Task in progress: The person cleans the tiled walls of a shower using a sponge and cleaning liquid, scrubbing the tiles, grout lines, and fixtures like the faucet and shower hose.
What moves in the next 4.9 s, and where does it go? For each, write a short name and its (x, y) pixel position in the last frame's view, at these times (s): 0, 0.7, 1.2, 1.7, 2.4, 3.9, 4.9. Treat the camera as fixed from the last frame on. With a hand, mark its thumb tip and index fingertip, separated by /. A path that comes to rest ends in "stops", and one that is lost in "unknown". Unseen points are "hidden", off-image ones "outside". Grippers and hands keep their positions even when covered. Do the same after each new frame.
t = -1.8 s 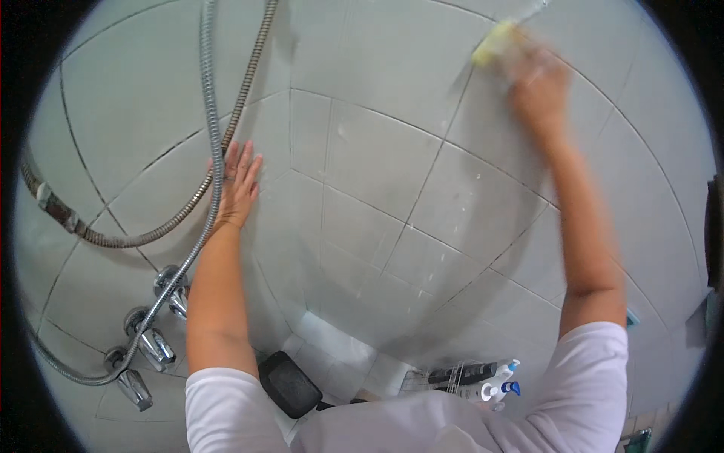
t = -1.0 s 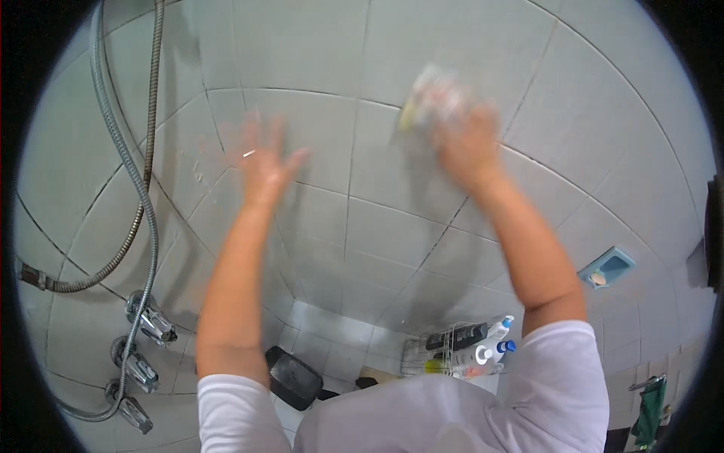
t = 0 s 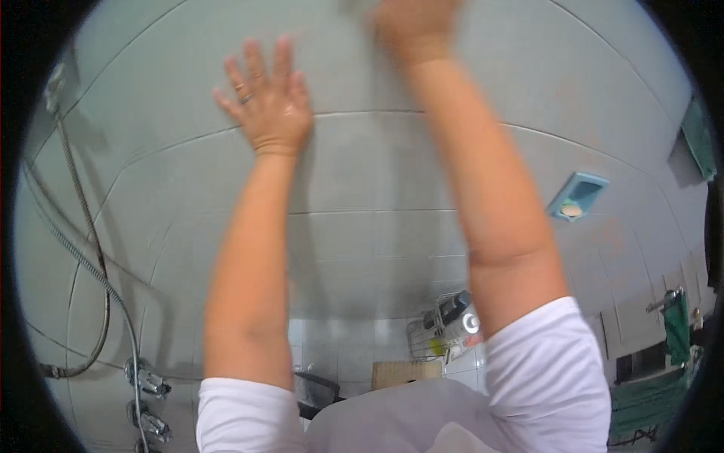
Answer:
yellow and green sponge: hidden hidden (361, 222) (475, 381) (481, 326) (494, 352) (484, 399)
wire caddy with toiletry bottles: (446, 326) (446, 326) (446, 326) (446, 326) (449, 318) (464, 328) (463, 338)
left hand: (300, 72)/(285, 36) (308, 77)/(287, 48) (338, 135)/(315, 106) (425, 318)/(424, 301) (426, 303)/(427, 304) (459, 304)/(464, 305) (433, 302)/(435, 302)
right hand: outside/(364, 1) (433, 98)/(413, 73) (375, 229)/(357, 217) (483, 371)/(470, 369) (486, 325)/(479, 322) (494, 351)/(493, 348) (484, 395)/(488, 393)

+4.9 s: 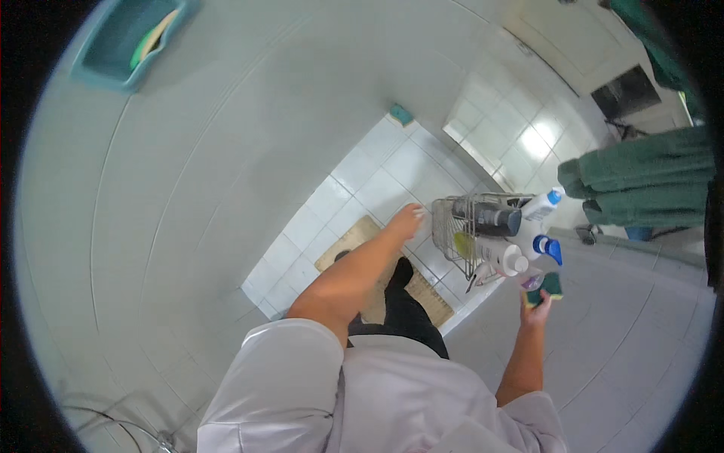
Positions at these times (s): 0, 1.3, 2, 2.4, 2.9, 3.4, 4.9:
yellow and green sponge: (544, 289) (251, 313) (261, 285) (186, 344) (60, 303) hidden hidden
left hand: (424, 214)/(422, 206) (274, 345)/(276, 342) (266, 326)/(267, 324) (191, 338)/(183, 335) (89, 316)/(80, 313) (50, 296)/(57, 310) unknown
right hand: (543, 287)/(542, 277) (244, 316)/(243, 308) (253, 283)/(258, 288) (181, 329)/(186, 336) (63, 290)/(56, 293) unknown

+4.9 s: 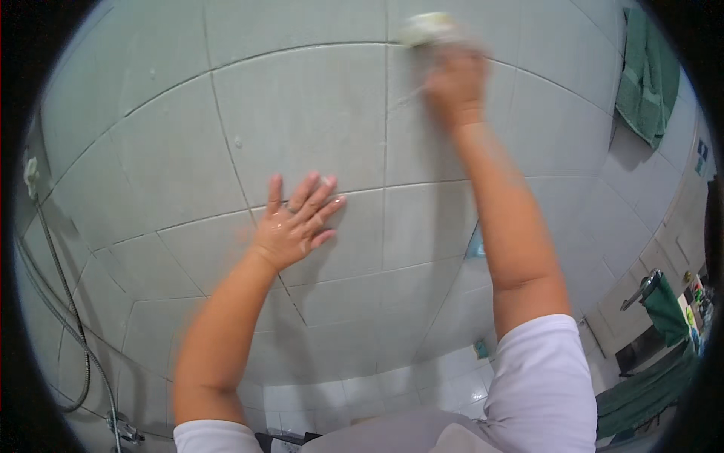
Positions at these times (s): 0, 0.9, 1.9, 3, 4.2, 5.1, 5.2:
yellow and green sponge: (430, 31) (409, 227) (454, 199) (235, 198) (305, 325) (262, 334) (314, 337)
left hand: (328, 226)/(341, 194) (365, 165)/(375, 131) (327, 230)/(334, 203) (305, 409)/(295, 401) (324, 413)/(319, 408) (315, 437)/(309, 435) (318, 432)/(313, 429)
right hand: (426, 61)/(419, 47) (420, 233)/(417, 214) (438, 215)/(443, 197) (254, 225)/(238, 216) (311, 330)/(303, 328) (275, 339)/(267, 335) (319, 341)/(311, 337)

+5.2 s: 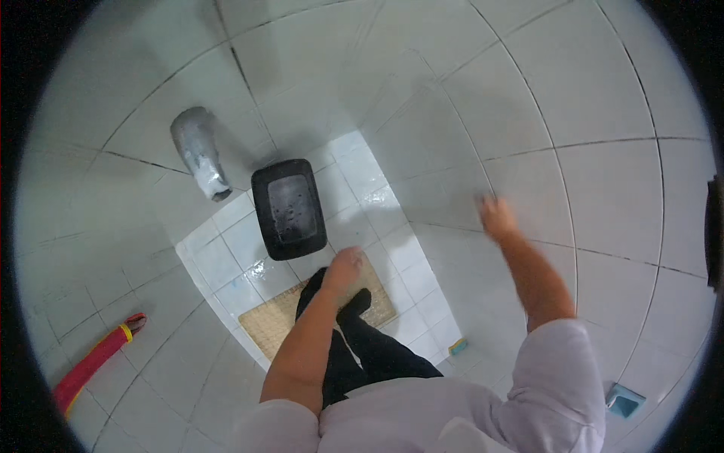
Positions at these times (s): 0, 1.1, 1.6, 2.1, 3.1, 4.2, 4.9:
yellow and green sponge: (484, 204) (465, 142) (486, 197) (442, 108) (392, 166) (381, 146) (484, 207)
left hand: (359, 258)/(356, 246) (462, 142)/(444, 124) (464, 144)/(456, 130) (443, 120)/(439, 109) (400, 159)/(390, 156) (390, 145)/(377, 141) (475, 205)/(471, 192)
right hand: (484, 213)/(482, 199) (502, 208)/(503, 200) (505, 215)/(516, 201) (507, 213)/(517, 202) (543, 269)/(561, 265) (534, 259)/(555, 259) (506, 223)/(522, 214)

